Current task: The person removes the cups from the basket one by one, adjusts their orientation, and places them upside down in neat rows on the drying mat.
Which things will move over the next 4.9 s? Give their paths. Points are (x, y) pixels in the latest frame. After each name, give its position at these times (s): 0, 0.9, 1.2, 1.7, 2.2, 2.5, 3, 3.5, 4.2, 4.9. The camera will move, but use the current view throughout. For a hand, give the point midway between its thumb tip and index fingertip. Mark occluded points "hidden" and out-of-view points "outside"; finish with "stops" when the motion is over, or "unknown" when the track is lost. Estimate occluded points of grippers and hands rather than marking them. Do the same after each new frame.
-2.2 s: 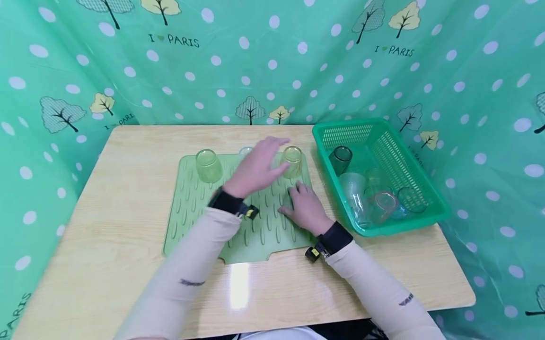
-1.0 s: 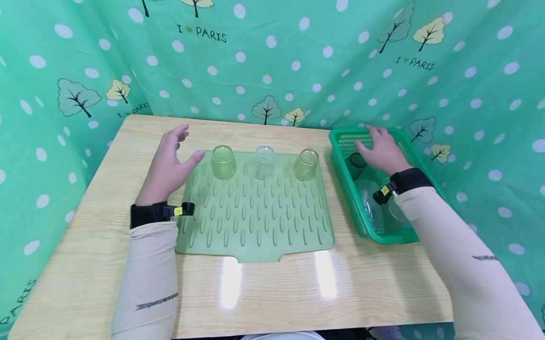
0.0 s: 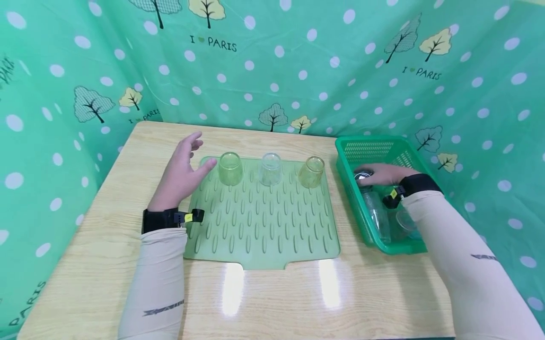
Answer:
dark smoky gray glass cup: (363, 178) (366, 176) (366, 176) (367, 176) (379, 161) (370, 151) (314, 159) (272, 169) (254, 181) (229, 194)
left hand: (203, 144) (216, 150) (222, 153) (225, 154) (227, 153) unknown
right hand: (353, 177) (365, 172) (364, 172) (365, 172) (383, 158) (376, 148) (319, 159) (275, 167) (247, 178) (257, 177)

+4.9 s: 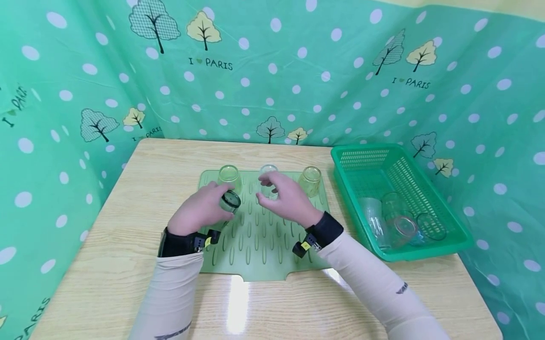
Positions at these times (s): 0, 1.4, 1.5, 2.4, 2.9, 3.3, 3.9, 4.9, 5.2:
dark smoky gray glass cup: (228, 204) (225, 210) (224, 211) hidden hidden (220, 221) stops
left hand: (230, 203) (225, 197) (224, 195) (258, 185) (256, 184) (251, 183) (248, 182) (244, 179) (243, 179)
right hand: (254, 187) (267, 183) (269, 183) (297, 171) (340, 169) (382, 188) (395, 209) (387, 199) (384, 201)

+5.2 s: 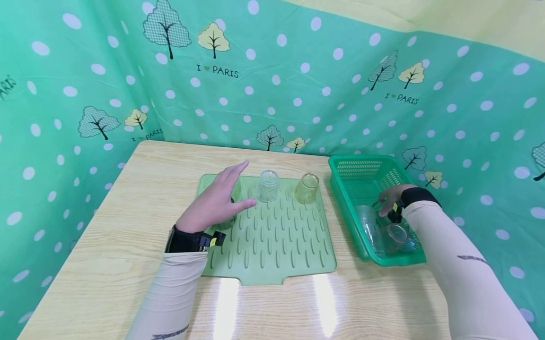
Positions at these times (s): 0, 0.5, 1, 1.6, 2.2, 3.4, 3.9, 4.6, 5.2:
light green glass cup: (381, 208) (379, 197) (385, 177) (351, 178) (312, 189) (263, 201) (259, 207) (267, 214) (269, 216)
left hand: (249, 180) (250, 180) (253, 181) (254, 180) (254, 179) (269, 197) (265, 202) (273, 213) (275, 212)
right hand: (379, 207) (376, 197) (383, 174) (352, 177) (314, 188) (264, 205) (286, 187) (319, 165) (306, 176)

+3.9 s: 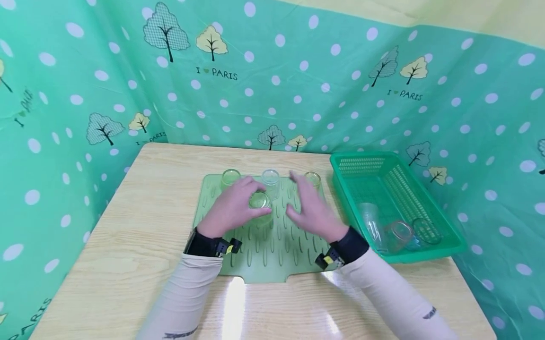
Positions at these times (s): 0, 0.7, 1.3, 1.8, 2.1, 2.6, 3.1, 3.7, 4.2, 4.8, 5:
light green glass cup: (261, 207) (269, 214) stops
left hand: (266, 202) (275, 213) (276, 212) (273, 195) (266, 178) (269, 177) (272, 179) (275, 179) (270, 178) unknown
right hand: (286, 187) (319, 165) (307, 175) (288, 179) (289, 176) (295, 175) (335, 165) (407, 184) (431, 215) (431, 235) (426, 236)

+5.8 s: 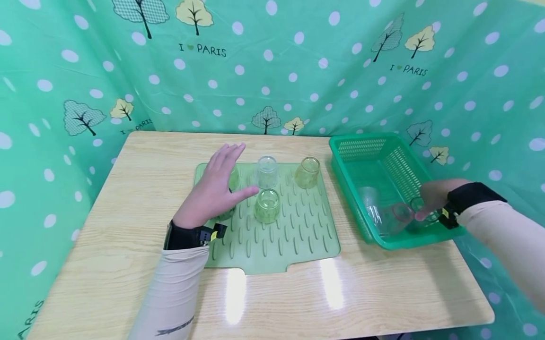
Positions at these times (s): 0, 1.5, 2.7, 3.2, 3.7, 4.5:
blue tinted glass cup: (422, 212) (415, 195) (379, 163) (338, 177) (321, 185) (306, 190)
right hand: (422, 216) (410, 200) (387, 169) (347, 182) (324, 189) (341, 163)

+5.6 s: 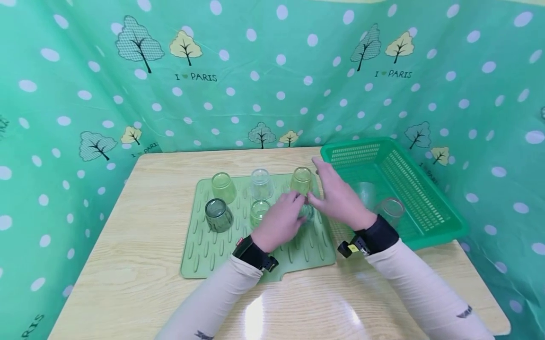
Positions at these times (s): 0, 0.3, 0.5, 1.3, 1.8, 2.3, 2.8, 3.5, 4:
left hand: (305, 211) (308, 205) (309, 205) (243, 171) (223, 170) (224, 171) (220, 168) (224, 170) (235, 175)
right hand: (308, 176) (304, 172) (297, 170) (281, 166) (275, 167) (269, 169) (259, 211) (260, 204) (297, 169)

